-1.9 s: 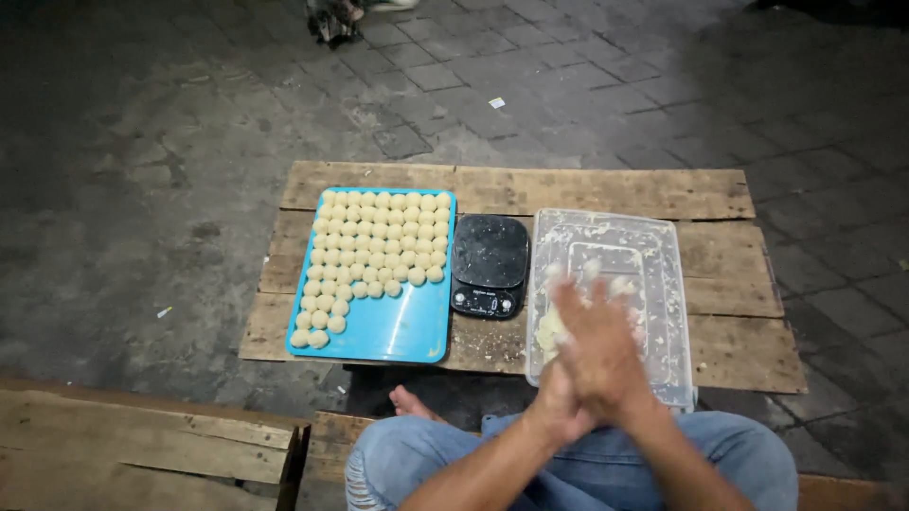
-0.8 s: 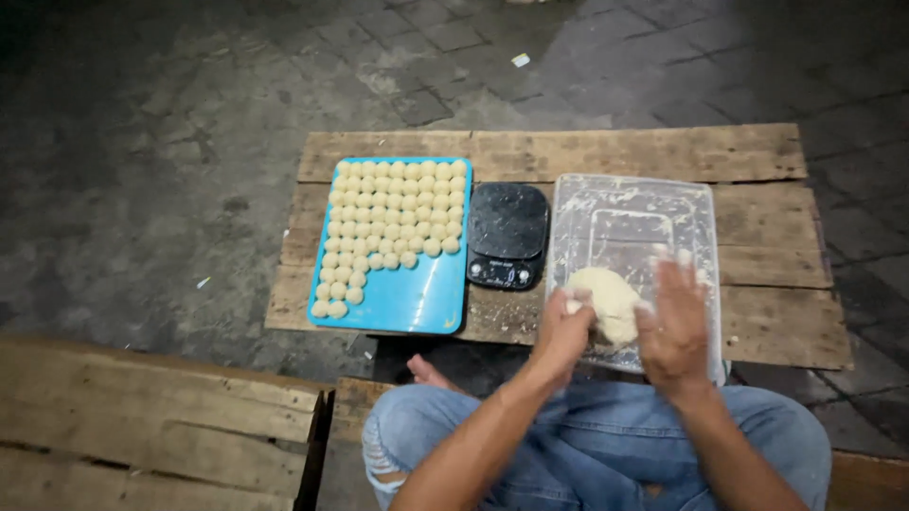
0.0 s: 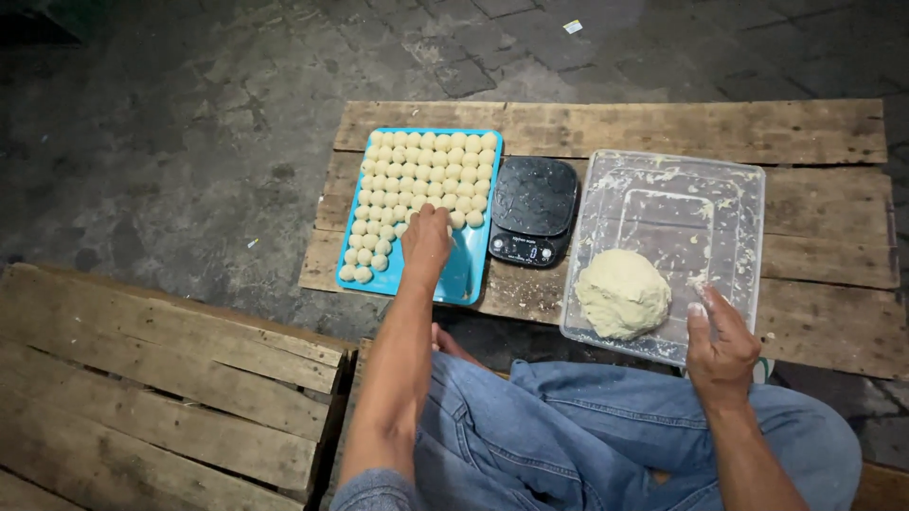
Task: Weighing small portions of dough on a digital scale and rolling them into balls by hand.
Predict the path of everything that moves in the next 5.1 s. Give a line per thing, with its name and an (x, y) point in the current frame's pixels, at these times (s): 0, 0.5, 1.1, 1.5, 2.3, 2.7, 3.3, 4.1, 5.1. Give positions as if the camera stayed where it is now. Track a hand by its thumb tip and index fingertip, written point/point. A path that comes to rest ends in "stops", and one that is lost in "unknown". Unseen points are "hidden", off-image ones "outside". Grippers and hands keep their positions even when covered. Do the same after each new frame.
large dough lump: (622, 292) (622, 292) (627, 278) (627, 281) (625, 273) (621, 273) (621, 277) (621, 285) (621, 285)
left hand: (444, 241)/(445, 225) (446, 240)/(444, 212) (604, 289)/(608, 271) (601, 292)/(605, 272) (601, 289)/(596, 269) (592, 284)/(604, 272) (598, 287)/(590, 283) (613, 260)/(600, 223) (542, 254)/(568, 231)
right hand: (698, 317)/(706, 292) (694, 313)/(705, 292) (627, 322)/(657, 285) (623, 322)/(654, 282) (609, 304)/(624, 262) (609, 300)/(621, 260) (617, 294)/(621, 260) (652, 268)/(681, 241) (559, 276)/(564, 228)

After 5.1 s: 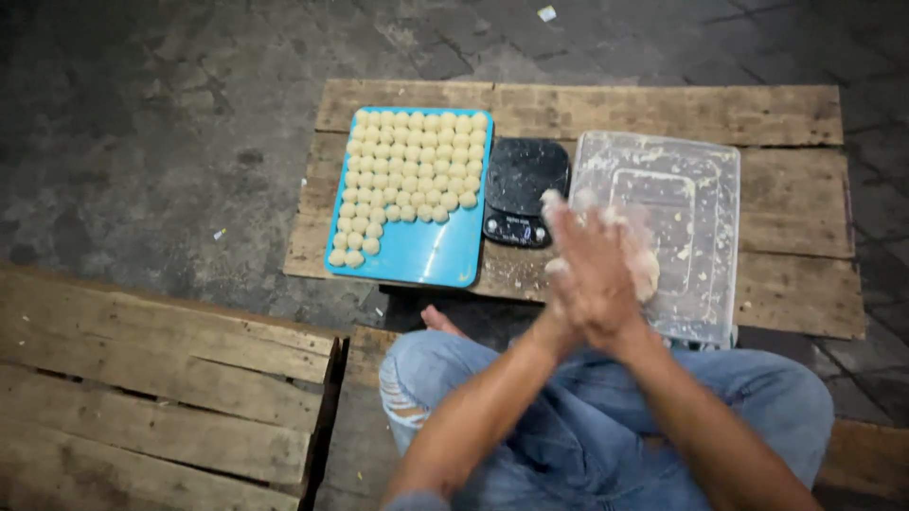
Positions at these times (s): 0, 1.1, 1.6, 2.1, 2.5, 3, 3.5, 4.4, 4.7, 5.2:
large dough lump: (635, 270) (635, 270) (633, 268) (628, 262) (628, 257) (625, 270) (607, 278) stops
small dough portion: hidden (574, 228) (586, 244) (597, 259) (606, 272) (589, 217) (593, 231) (532, 185) stops
left hand: (555, 238)/(576, 215) (598, 237)/(582, 215) (595, 270)/(587, 244) (601, 271)/(599, 257) (612, 280)/(608, 266) (594, 228)/(586, 214) (583, 241)/(575, 212) (535, 186)/(529, 178) (535, 192)/(536, 180) (479, 187)/(463, 171)
right hand: (573, 259)/(578, 211) (695, 258)/(702, 239) (638, 284)/(647, 261) (619, 280)/(630, 255) (627, 277)/(631, 254) (626, 262)/(647, 231) (605, 236)/(612, 228) (611, 250)/(630, 229) (629, 263)/(646, 245) (540, 298)/(542, 286)

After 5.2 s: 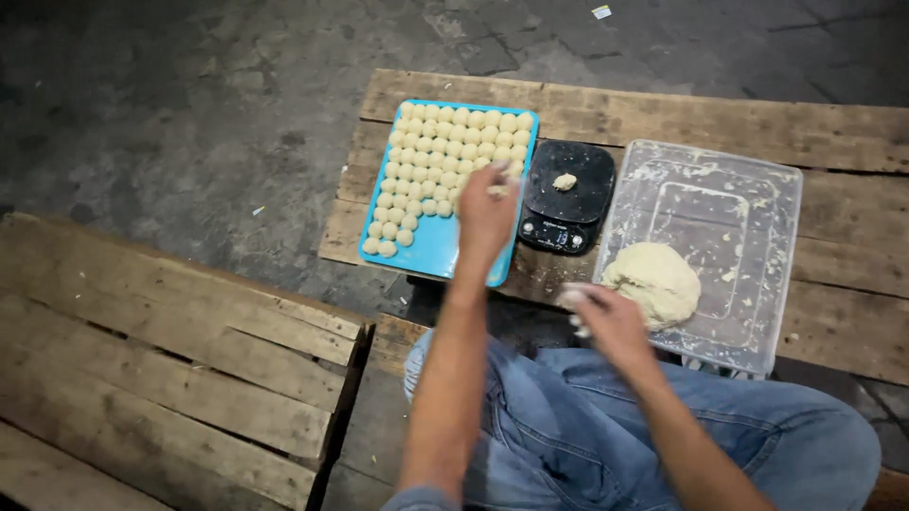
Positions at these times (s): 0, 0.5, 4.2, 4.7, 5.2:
blue tray of dough balls: (449, 190) (450, 193) outside stops
black digital scale: (565, 197) (565, 197) (592, 194) (566, 198) (571, 204)
left hand: (518, 182)/(502, 164) (359, 216)/(358, 219) (588, 215)/(578, 199) (524, 219)/(515, 223) (528, 222)/(526, 220)
right hand: (569, 300)/(571, 288) (495, 259)/(511, 255) outside (757, 263)/(756, 247) (613, 217)/(610, 217)

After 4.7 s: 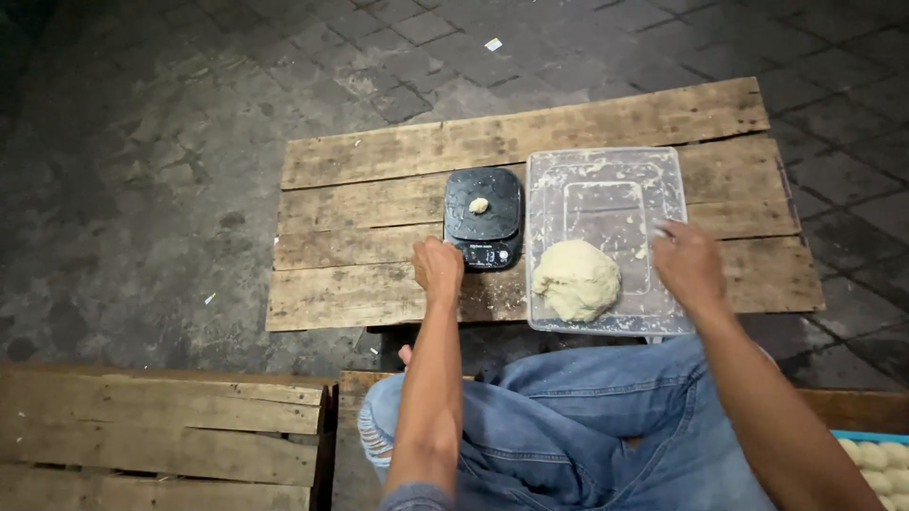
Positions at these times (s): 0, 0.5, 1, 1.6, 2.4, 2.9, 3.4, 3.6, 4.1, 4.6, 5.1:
black digital scale: (481, 217) (487, 222) (457, 226) (451, 223) (460, 222) stops
clear plastic lid: (609, 238) (609, 238) (609, 238) (612, 238) (591, 238) (597, 236) (593, 238) stops
large dough lump: (575, 280) (575, 280) (575, 280) (575, 280) (575, 280) (575, 280) (575, 280) (575, 280) (575, 280) (559, 268) (552, 269)
left hand: (446, 246)/(440, 251) (448, 249)/(448, 247) (421, 250)/(420, 247) (509, 275)/(503, 281) (498, 259)/(422, 238) (496, 256)/(425, 235) (440, 240)/(404, 239) (439, 245)/(407, 244) (450, 229)/(428, 211) (527, 281)/(527, 277) (536, 282)/(535, 278)
right hand: (657, 240)/(655, 225) (529, 225)/(530, 225) (493, 220)/(505, 228) (702, 265)/(712, 270) (673, 259)/(684, 262) (673, 258)/(691, 265) (672, 263)/(683, 268) (673, 263)/(684, 267) (685, 266)/(699, 266) (558, 289)/(560, 260) (549, 285)/(547, 262)

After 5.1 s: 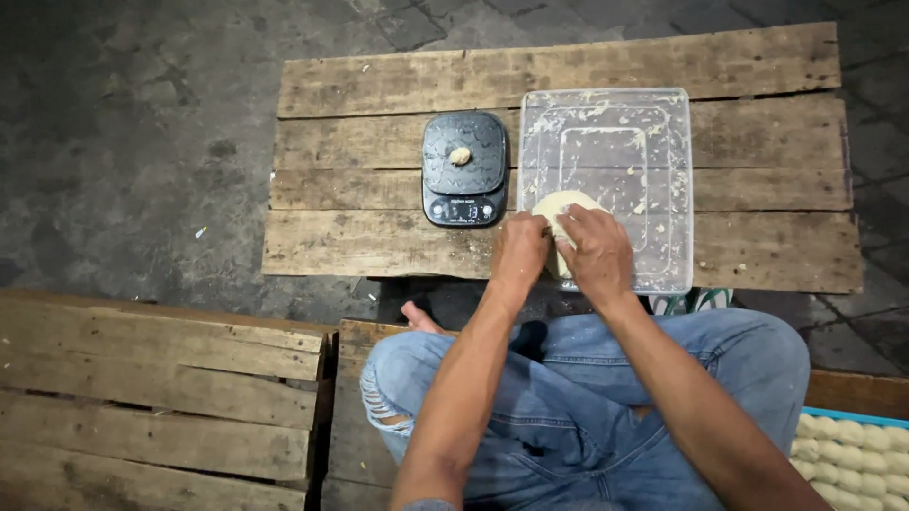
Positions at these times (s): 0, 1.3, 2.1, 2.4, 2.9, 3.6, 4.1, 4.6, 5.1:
small dough portion: (460, 156) (468, 157) (466, 155) (466, 155) (466, 155) (467, 154) (442, 148) (600, 225) hidden
left hand: (545, 237)/(545, 234) (474, 169)/(463, 162) (457, 131)/(446, 117) (407, 144)/(398, 129) (437, 158)/(427, 141) (479, 167)/(466, 148) (444, 156)/(442, 152) (606, 240)/(565, 186) (574, 218)/(586, 207)
right hand: (559, 242)/(560, 218) (623, 256)/(625, 248) (633, 251)/(632, 243) (646, 246)/(648, 235) (644, 246)/(646, 235) (642, 245)/(643, 236) (649, 244)/(650, 232) (617, 209)/(611, 193) (551, 229)/(557, 180)

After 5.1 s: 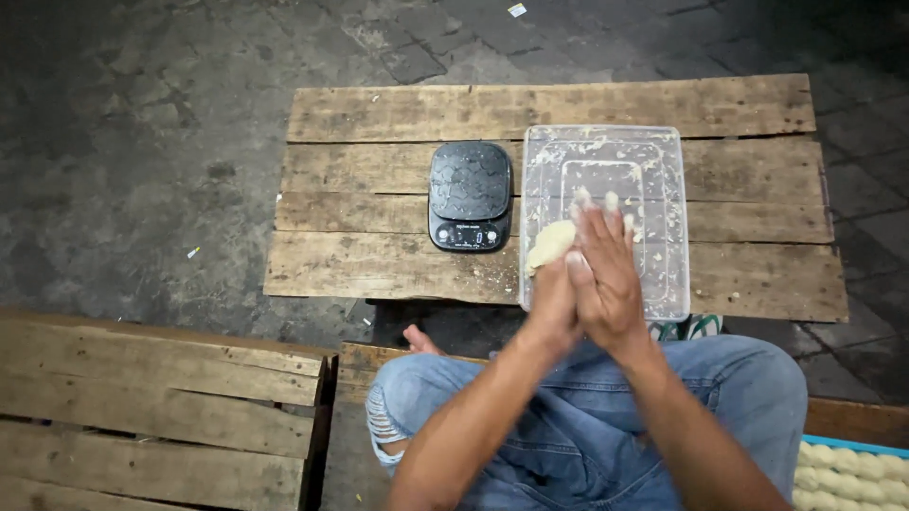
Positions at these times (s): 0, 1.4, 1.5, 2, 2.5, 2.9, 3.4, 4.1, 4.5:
small dough portion: hidden hidden hidden hidden (553, 258) (556, 237) (563, 224) (552, 150) (544, 150)
left hand: (583, 246)/(592, 237) (561, 240)/(562, 217) (567, 251)/(572, 229) (560, 225)/(575, 213) (538, 232)/(553, 232) (519, 223)/(551, 217) (528, 207)/(534, 200) (452, 212)/(445, 196) (453, 206)/(448, 193)
right hand: (566, 255)/(571, 210) (544, 276)/(540, 224) (544, 255)/(545, 199) (549, 278)/(548, 225) (563, 268)/(578, 225) (560, 265)/(567, 230) (570, 235)/(577, 212) (559, 165)/(553, 132) (550, 165)/(543, 137)

